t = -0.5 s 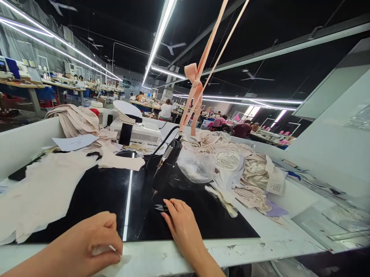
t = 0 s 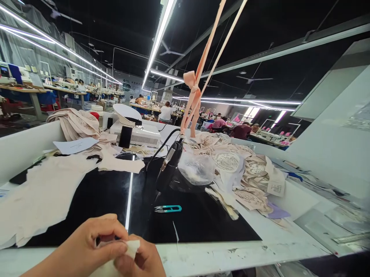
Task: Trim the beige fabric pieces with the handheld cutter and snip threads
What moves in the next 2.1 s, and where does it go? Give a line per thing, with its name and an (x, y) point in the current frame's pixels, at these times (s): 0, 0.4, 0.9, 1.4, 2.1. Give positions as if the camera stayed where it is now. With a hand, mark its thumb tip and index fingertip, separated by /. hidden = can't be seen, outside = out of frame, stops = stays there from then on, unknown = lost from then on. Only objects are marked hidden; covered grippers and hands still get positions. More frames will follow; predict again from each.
pale beige fabric piece: (119, 260) (107, 252) (89, 240) (88, 232) (124, 163)
left hand: (129, 242)/(122, 255) (105, 227)/(99, 243) (92, 223)/(93, 233) (89, 211)/(75, 223) (113, 145)/(109, 148)

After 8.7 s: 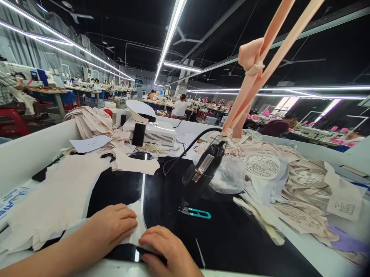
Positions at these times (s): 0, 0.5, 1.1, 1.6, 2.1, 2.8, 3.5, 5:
black handheld electric cutter: (203, 169) (203, 169) (194, 164) (183, 161) stops
pale beige fabric piece: (132, 223) (137, 229) (130, 233) (125, 231) (120, 232) stops
left hand: (132, 227)/(138, 231) (139, 230)/(143, 232) (145, 234)/(148, 234) (150, 235)/(151, 234) (152, 237)/(154, 228) (151, 234)/(154, 228) (151, 231)/(152, 227) (152, 229)/(151, 224)

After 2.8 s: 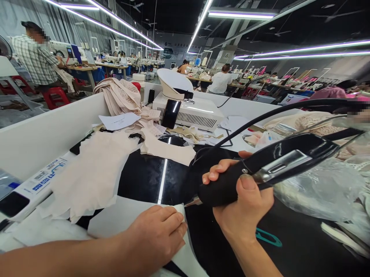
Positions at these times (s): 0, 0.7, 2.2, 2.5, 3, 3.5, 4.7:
black handheld electric cutter: (267, 167) (262, 167) (269, 164) (260, 166) (258, 166) (255, 165) (247, 165)
left hand: (182, 232)/(185, 226) (183, 232)/(183, 225) (184, 229)/(181, 221) (185, 229)/(184, 218) (183, 229)/(183, 219) (182, 228)/(180, 222) (184, 229)/(182, 218)
right hand: (236, 165)/(239, 155) (229, 168)/(235, 157) (234, 166)/(242, 155) (224, 167)/(234, 156) (221, 165)/(234, 155) (218, 165)/(232, 156) (210, 167)/(220, 162)

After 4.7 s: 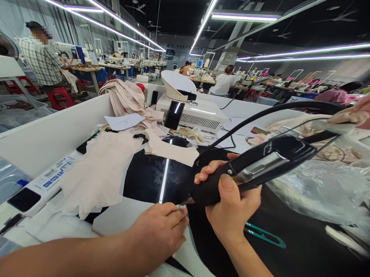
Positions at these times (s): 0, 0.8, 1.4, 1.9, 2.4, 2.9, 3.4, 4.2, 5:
black handheld electric cutter: (254, 166) (288, 173) (336, 211) (322, 210) (320, 208) (322, 209) (330, 219) (354, 239) (319, 209)
pale beige fabric piece: (147, 217) (152, 221) (144, 206) (142, 203) (142, 202) (142, 202) (141, 202) (150, 206) (150, 207)
left hand: (188, 229)/(186, 219) (181, 222)/(182, 212) (199, 260)/(201, 241) (194, 254)/(193, 233) (190, 251)/(190, 232) (190, 251)/(190, 232) (188, 248)/(191, 230) (193, 253)/(191, 238) (195, 254)/(191, 241)
right hand: (216, 168)/(226, 163) (240, 171)/(254, 162) (274, 202)/(288, 188) (264, 202)/(274, 185) (266, 201)/(276, 187) (261, 198)/(275, 187) (268, 209)/(280, 194) (289, 216)/(304, 199) (257, 196)/(281, 185)

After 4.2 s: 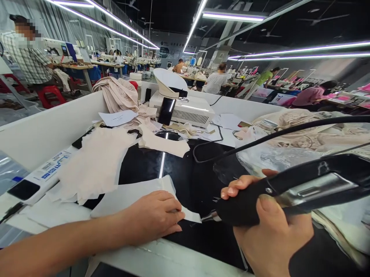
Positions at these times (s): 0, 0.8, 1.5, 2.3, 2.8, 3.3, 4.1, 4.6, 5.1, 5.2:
black handheld electric cutter: (292, 194) (270, 175) (285, 188) (286, 190) (271, 176) (245, 163) (225, 158) (225, 159) (223, 165) (222, 166)
pale beige fabric piece: (145, 194) (145, 195) (144, 195) (144, 195) (163, 198) (156, 207) (148, 211) stops
left hand: (183, 230)/(181, 219) (185, 231)/(181, 221) (183, 226)/(179, 221) (183, 227)/(181, 220) (163, 194)/(168, 198) (166, 192)/(168, 191) (167, 213)/(171, 196) stops
right hand: (251, 183)/(264, 172) (228, 172)/(247, 162) (247, 182)/(254, 170) (242, 181)/(256, 173) (241, 167)/(250, 166) (221, 159)/(229, 161) (205, 158)/(211, 158) (207, 158)/(213, 158) (202, 165)/(207, 163) (201, 165)/(207, 163)

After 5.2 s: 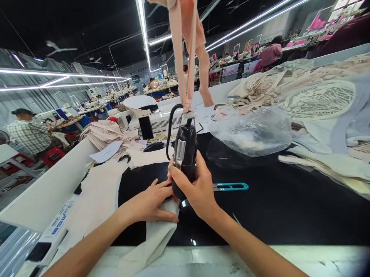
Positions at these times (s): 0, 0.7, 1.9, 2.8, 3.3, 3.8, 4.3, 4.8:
black handheld electric cutter: (185, 158) (184, 163) (186, 155) (215, 173) (214, 177) (192, 161) (174, 148) (172, 150)
pale beige fabric piece: (159, 231) (160, 233) (164, 219) (167, 225) (170, 228) stops
left hand: (179, 226)/(177, 207) (178, 229)/(185, 195) (158, 224)/(167, 222) (165, 205)/(171, 202) (164, 210)/(170, 208) (162, 209)/(171, 212) (163, 212)/(173, 210) (164, 212)/(172, 213)
right hand: (168, 165)/(175, 161) (166, 171)/(173, 166) (166, 165)/(176, 158) (189, 182)/(191, 168) (199, 184)/(201, 164) unknown

